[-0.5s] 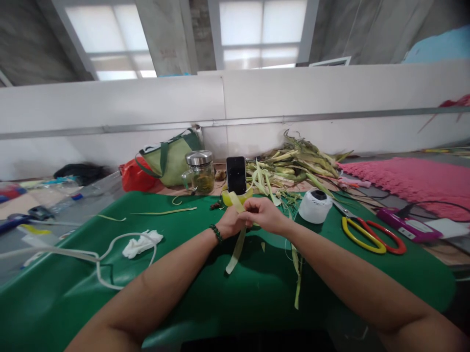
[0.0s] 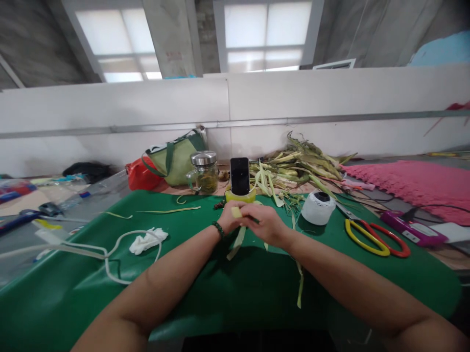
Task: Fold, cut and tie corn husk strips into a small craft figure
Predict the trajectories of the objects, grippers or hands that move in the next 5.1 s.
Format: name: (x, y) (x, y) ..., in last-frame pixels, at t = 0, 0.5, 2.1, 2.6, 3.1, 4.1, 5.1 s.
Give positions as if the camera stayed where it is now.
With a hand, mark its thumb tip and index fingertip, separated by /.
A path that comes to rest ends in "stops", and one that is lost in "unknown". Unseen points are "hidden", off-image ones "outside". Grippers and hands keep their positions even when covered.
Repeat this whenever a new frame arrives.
pale green corn husk strip: (239, 218) (242, 209) (245, 208) (242, 209) (244, 208) (240, 201) (248, 198)
right hand: (241, 216)/(239, 218) (247, 207)/(252, 216) (250, 198)/(255, 204) (246, 207)/(247, 213) (254, 191)/(250, 193) (242, 211)/(246, 223) (247, 199)/(249, 205)

